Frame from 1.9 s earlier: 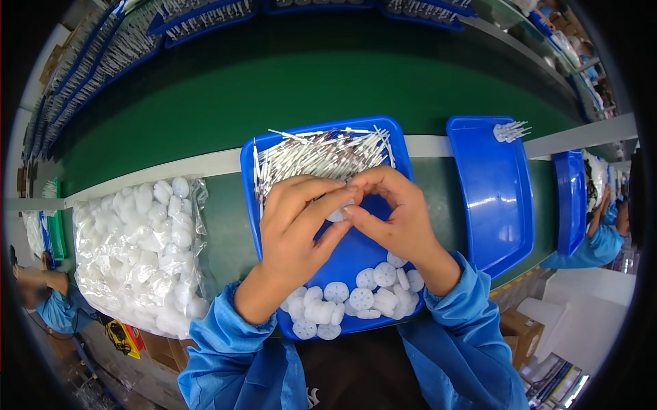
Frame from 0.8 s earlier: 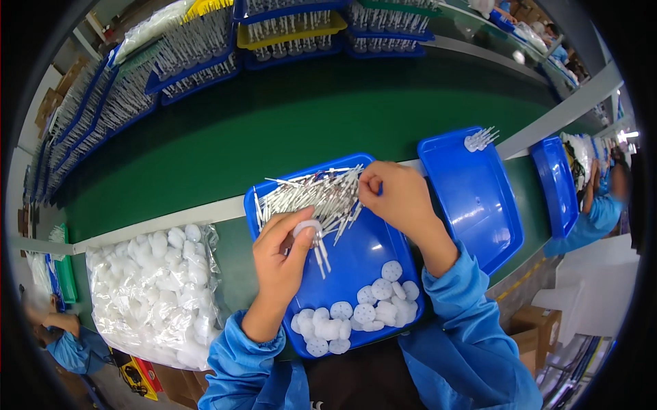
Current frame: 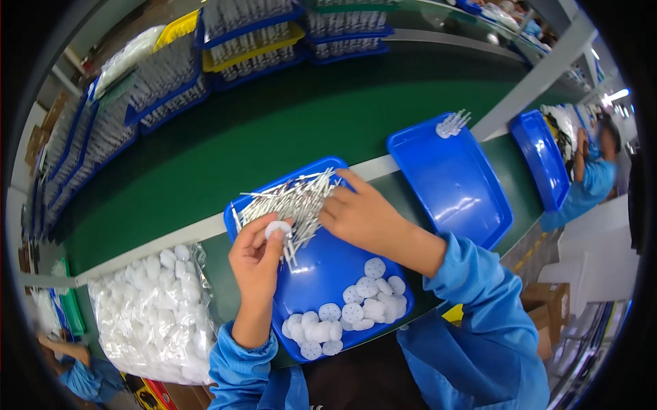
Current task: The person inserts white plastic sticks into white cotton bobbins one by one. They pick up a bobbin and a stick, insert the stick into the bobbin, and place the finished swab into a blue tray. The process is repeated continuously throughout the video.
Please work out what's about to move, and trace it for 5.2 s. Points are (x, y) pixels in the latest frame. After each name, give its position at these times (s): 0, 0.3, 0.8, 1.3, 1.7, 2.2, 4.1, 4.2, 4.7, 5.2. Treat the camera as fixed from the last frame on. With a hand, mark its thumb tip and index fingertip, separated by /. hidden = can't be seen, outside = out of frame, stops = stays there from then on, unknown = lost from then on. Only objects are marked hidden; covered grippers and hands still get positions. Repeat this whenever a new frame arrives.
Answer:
white perforated round bobbin: (277, 231) (280, 223) (296, 226) (287, 219) (287, 220) (291, 224) (315, 241) (320, 247) (293, 238) (285, 225)
white plastic stick: hidden (337, 214) (320, 229) (311, 228) (314, 224) (310, 228) hidden hidden hidden hidden
left hand: (279, 229)/(274, 213) (280, 228)/(275, 210) (295, 231)/(290, 209) (288, 227)/(283, 207) (287, 228)/(285, 209) (294, 231)/(290, 214) (320, 250)/(312, 228) (324, 254)/(319, 230) (287, 234)/(295, 219) (284, 230)/(284, 209)
right hand: (336, 220)/(328, 216) (326, 228)/(325, 217) (322, 234)/(317, 224) (323, 235)/(315, 224) (324, 234)/(317, 222) (318, 238)/(316, 229) (322, 245)/(315, 227) (325, 239)/(321, 227) (318, 181)/(319, 180) (325, 194)/(320, 194)

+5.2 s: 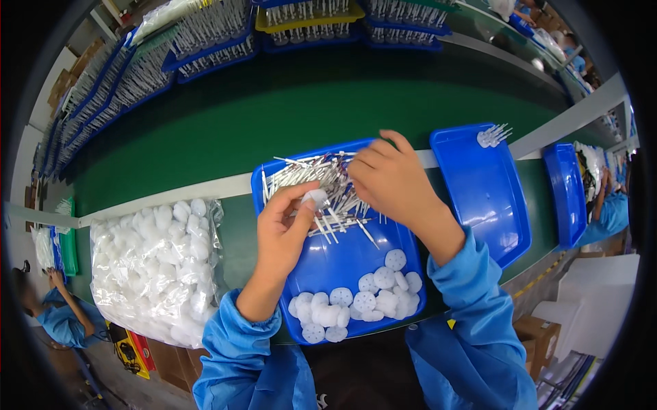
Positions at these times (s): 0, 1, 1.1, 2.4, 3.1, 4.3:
white perforated round bobbin: (314, 198) (325, 198) (326, 198) (343, 217) (346, 218) (326, 212)
left hand: (313, 204)/(316, 182) (324, 209)/(326, 187) (324, 210)/(327, 188) (343, 229)/(343, 204) (345, 230)/(347, 203) (320, 226)/(337, 196)
right hand: (361, 175)/(356, 174) (357, 217)/(351, 204) (356, 216)/(352, 204) (352, 223)/(350, 201) (357, 220)/(355, 204) (356, 222)/(351, 210)

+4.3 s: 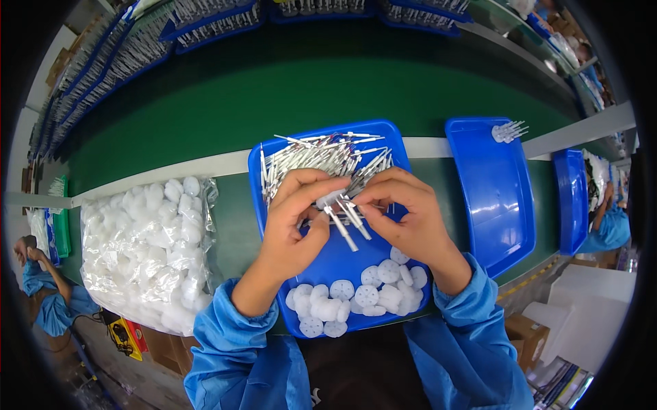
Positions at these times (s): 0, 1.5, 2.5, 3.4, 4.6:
white perforated round bobbin: (330, 198) (324, 183) (329, 184) (331, 186) (336, 197)
white plastic stick: hidden (366, 190) (354, 197) stops
left hand: (322, 213)/(343, 181) (318, 195)/(327, 174) (320, 195)/(330, 169) (322, 197)/(330, 175) (328, 210)/(336, 185)

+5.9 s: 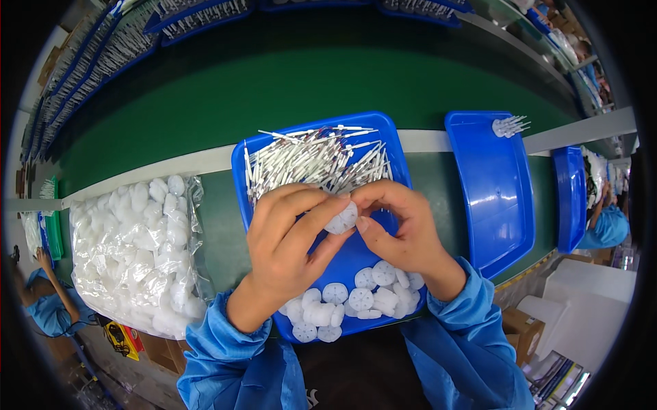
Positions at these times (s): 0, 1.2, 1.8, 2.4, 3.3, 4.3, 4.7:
white perforated round bobbin: (342, 216) (339, 220) (340, 223) (339, 220) (341, 252) (326, 242) (321, 252)
left hand: (338, 229)/(342, 199) (338, 227)/(339, 206) (342, 234)/(338, 209) (343, 230)/(343, 208) (303, 258)/(312, 216) (307, 253)/(302, 244) (311, 256)/(309, 245)
right hand: (354, 223)/(350, 205) (357, 218)/(362, 208) (353, 223)/(362, 214) (352, 224)/(349, 207) (357, 261)/(356, 252) (340, 251)/(341, 241) (331, 253)/(337, 244)

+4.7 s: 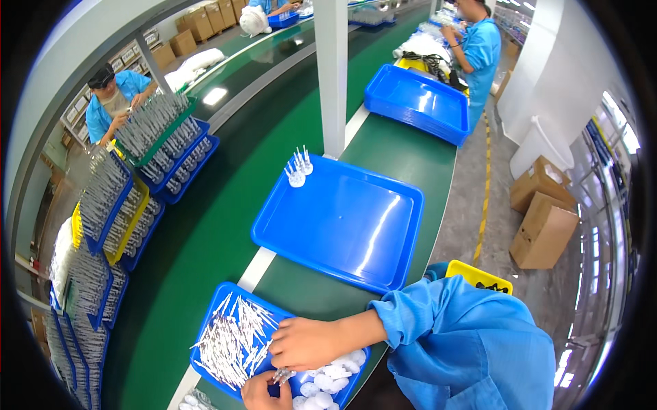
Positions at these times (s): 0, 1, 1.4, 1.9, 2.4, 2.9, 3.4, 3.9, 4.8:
white perforated round bobbin: (284, 373) (298, 192) (298, 192) (291, 192) stops
white perforated round bobbin: hidden hidden hidden hidden hidden (307, 368) (238, 366) (237, 348) (239, 348)
white plastic stick: hidden hidden hidden hidden hidden hidden (239, 332) (248, 344) (248, 343)
left hand: (283, 380)/(274, 376) (269, 384)/(267, 380) (273, 383)/(270, 378) (276, 382)/(272, 376) (276, 379)/(261, 369) (315, 369)/(305, 354) (237, 369)/(230, 362) (244, 353)/(228, 343) (242, 353)/(227, 340)
right hand: (292, 368)/(289, 361) (310, 212)/(312, 202) (319, 189)/(312, 176) (311, 216)/(299, 206) (253, 351)/(250, 346) (243, 342)/(230, 334) (239, 330)/(241, 322) (257, 346)/(248, 341) (256, 347)/(251, 340)

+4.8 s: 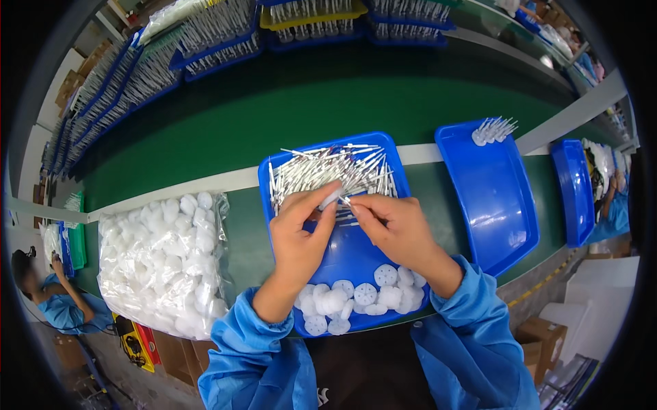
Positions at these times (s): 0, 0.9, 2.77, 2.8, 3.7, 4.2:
white plastic stick: (347, 202) hidden (351, 220) (351, 220) (347, 219) hidden
left hand: (326, 205)/(328, 181) (347, 219)/(338, 188) (325, 207)/(326, 183) (324, 206)/(326, 184) (324, 205)/(323, 185) (333, 214)/(335, 197)
right hand: (353, 212)/(351, 202) (357, 208)/(356, 189) (355, 219)/(351, 205) (355, 220)/(351, 205) (357, 217)/(352, 207) (355, 209)/(361, 206)

